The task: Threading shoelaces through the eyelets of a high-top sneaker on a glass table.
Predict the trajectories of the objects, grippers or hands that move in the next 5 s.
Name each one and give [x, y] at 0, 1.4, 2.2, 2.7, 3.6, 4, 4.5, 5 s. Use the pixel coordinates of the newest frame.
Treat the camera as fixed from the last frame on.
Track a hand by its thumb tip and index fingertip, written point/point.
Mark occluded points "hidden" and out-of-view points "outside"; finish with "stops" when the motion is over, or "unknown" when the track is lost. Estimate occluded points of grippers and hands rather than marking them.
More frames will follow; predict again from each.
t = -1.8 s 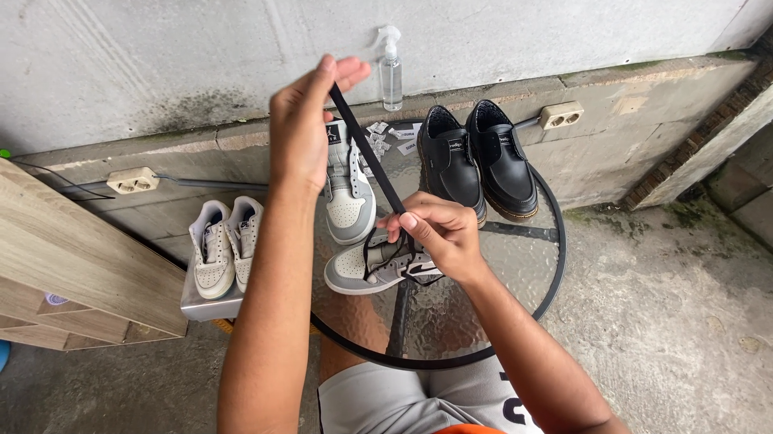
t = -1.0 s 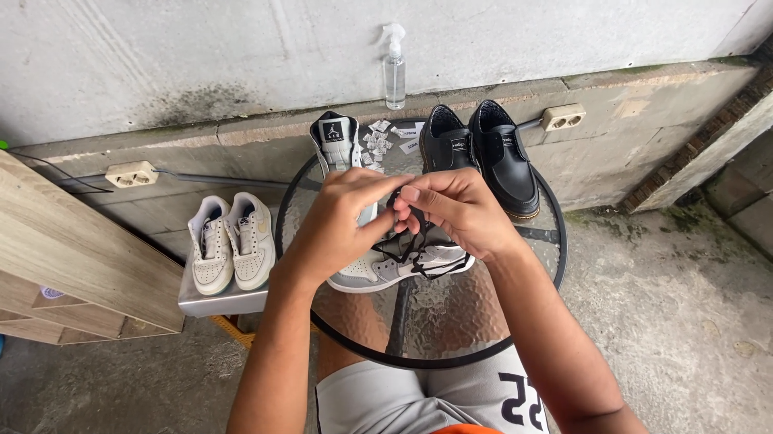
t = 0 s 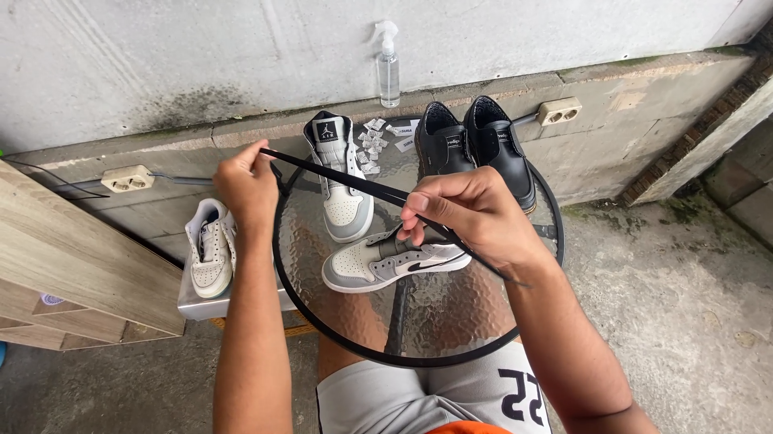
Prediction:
black shoelace: [356, 183] [386, 163] [391, 184] [392, 185] [368, 210] [368, 199] [368, 210] [383, 213]
left hand: [262, 156]/[267, 143] [360, 152]/[374, 138] [417, 215]/[430, 194] [434, 234]/[442, 205] [408, 211]/[408, 192] [398, 199]/[396, 186] [411, 213]/[407, 159] [432, 214]/[436, 206]
right hand: [413, 201]/[406, 223] [414, 193]/[405, 211] [405, 126]/[399, 149] [363, 103]/[361, 126] [419, 184]/[400, 193] [431, 213]/[428, 218] [421, 190]/[407, 175] [411, 172]/[387, 155]

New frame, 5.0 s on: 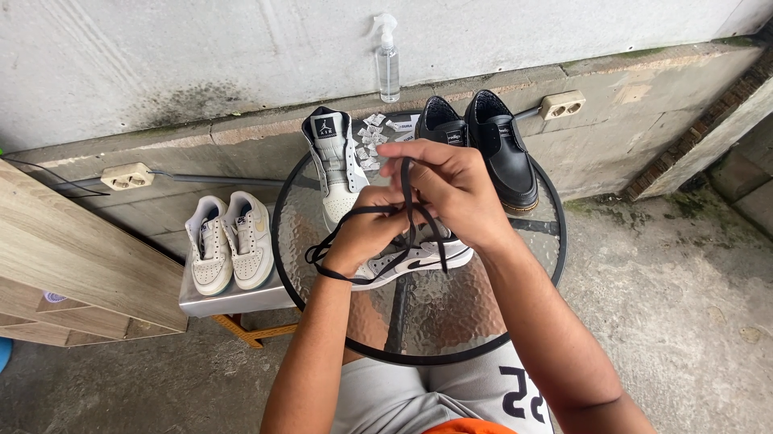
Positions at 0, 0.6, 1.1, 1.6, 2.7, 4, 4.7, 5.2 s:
black shoelace: [380, 210] [360, 210] [359, 211] [363, 187] [362, 187] [391, 259] [387, 252] [383, 251]
left hand: [431, 211]/[435, 202] [363, 175]/[374, 173] [368, 179]/[380, 174] [404, 174]/[406, 165] [404, 171]/[407, 165] [404, 212]/[410, 209] [386, 200]/[392, 195] [381, 194]/[389, 187]
right hand: [408, 168]/[383, 152] [407, 218]/[392, 205] [401, 216]/[398, 169] [395, 199]/[396, 228] [385, 222]/[383, 231] [411, 213]/[413, 233] [432, 208]/[420, 200] [419, 201]/[406, 200]

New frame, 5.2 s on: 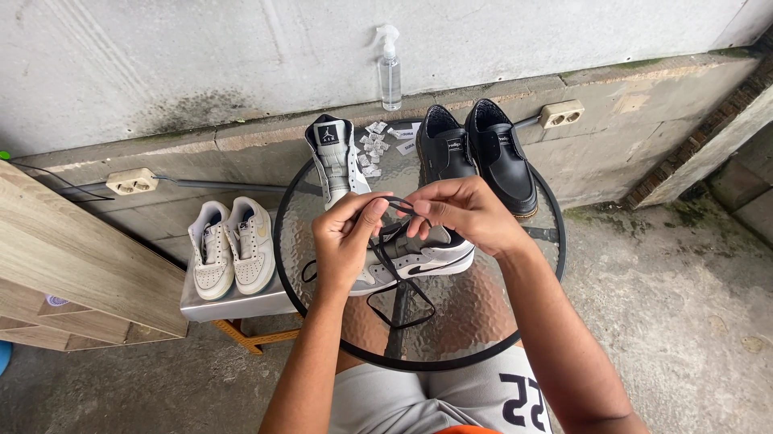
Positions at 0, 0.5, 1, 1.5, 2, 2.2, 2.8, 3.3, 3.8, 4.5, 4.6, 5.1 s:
black shoelace: [384, 256] [385, 259] [390, 264] [391, 273] [394, 284] [393, 282] [385, 265] [389, 273] [377, 244] [380, 281] stops
left hand: [382, 200]/[391, 193] [387, 206]/[391, 197] [386, 230]/[391, 225] [402, 234]/[404, 228] [406, 232]/[414, 223] [405, 227]/[415, 222] [383, 219]/[399, 216] [390, 237]/[398, 241] [364, 237]/[369, 218] [395, 229]/[407, 211] [396, 230]/[404, 211] [406, 231]/[415, 237]
right hand: [419, 207]/[407, 206] [417, 213]/[407, 197] [420, 211]/[422, 196] [415, 231]/[418, 214] [418, 235]/[415, 217] [421, 234]/[412, 225] [418, 218]/[412, 226] [433, 211]/[427, 221] [464, 198]/[460, 211] [439, 215]/[439, 226] stops

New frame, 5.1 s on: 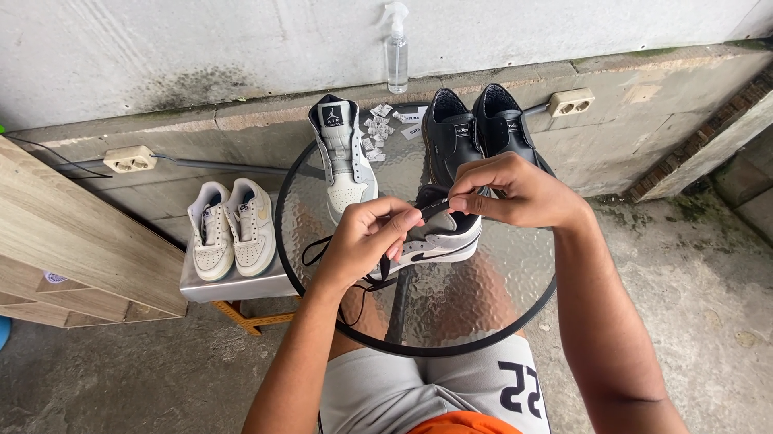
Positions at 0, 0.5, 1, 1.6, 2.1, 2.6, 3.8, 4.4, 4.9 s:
black shoelace: [385, 265] [392, 217] [349, 287] [346, 287] [351, 287] [356, 286] [395, 229] [426, 205] [426, 217]
left hand: [414, 217]/[423, 223] [369, 219]/[376, 235] [414, 201]/[414, 220] [409, 220]/[411, 219] [414, 235]/[416, 230] [417, 230]/[419, 239] [358, 215]/[365, 234] [412, 203]/[416, 216] [388, 222]/[390, 241]
right hand: [455, 203]/[455, 212] [492, 190]/[490, 201] [423, 209]/[417, 231] [428, 217]/[425, 217] [427, 219]/[421, 212] [429, 220]/[422, 210] [475, 223]/[456, 218] [431, 206]/[425, 202] [466, 213]/[469, 221]

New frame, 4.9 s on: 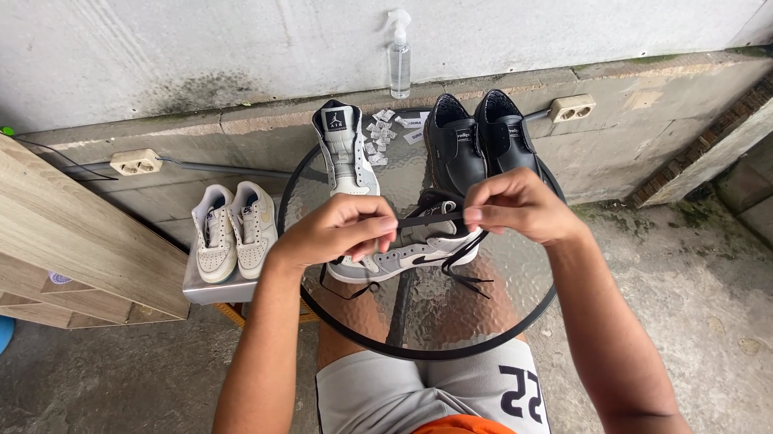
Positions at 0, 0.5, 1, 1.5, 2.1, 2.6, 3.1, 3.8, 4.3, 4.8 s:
black shoelace: [429, 219] [448, 194] [430, 249] [418, 256] [441, 251] [449, 252] [447, 258] [450, 265] [449, 264] [438, 265]
left hand: [391, 224]/[393, 243] [287, 201]/[291, 220] [355, 207]/[356, 226] [420, 216]/[418, 232] [396, 217]/[395, 235] [384, 235]/[384, 230] [401, 229]/[407, 227] [416, 218]/[430, 203] [411, 214]/[421, 216] [426, 199]/[428, 223]
right hand: [469, 215]/[471, 223] [573, 184]/[572, 196] [488, 214]/[483, 218] [422, 206]/[419, 207] [442, 223]/[444, 222] [452, 226]/[455, 224] [449, 226]/[450, 225] [443, 212]/[438, 206] [436, 214]/[438, 227] [422, 207]/[429, 234]

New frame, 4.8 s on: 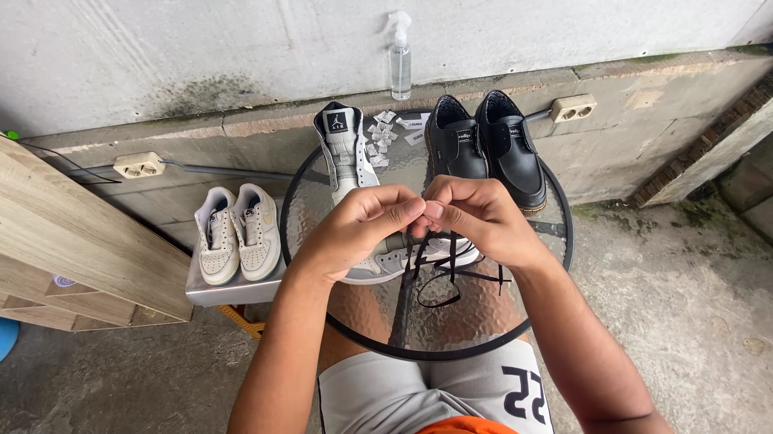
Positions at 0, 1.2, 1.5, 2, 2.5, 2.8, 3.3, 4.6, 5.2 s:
black shoelace: [440, 265] [433, 259] [431, 256] [439, 266] [443, 272] [442, 271] [409, 223] [455, 264] [399, 219]
left hand: [428, 200]/[430, 224] [421, 161]/[430, 195] [437, 170]/[442, 202] [443, 185]/[448, 207] [449, 203]/[452, 225] [445, 199]/[451, 219] [328, 136]/[329, 146] [426, 246]/[416, 252] [335, 186]/[344, 183]
right hand: [424, 208]/[431, 235] [447, 208]/[437, 224] [464, 190]/[442, 206] [455, 200]/[444, 214] [450, 232]/[434, 239] [450, 238]/[435, 250] [444, 262]/[440, 275] [432, 236]/[431, 252] [443, 246]/[444, 261]

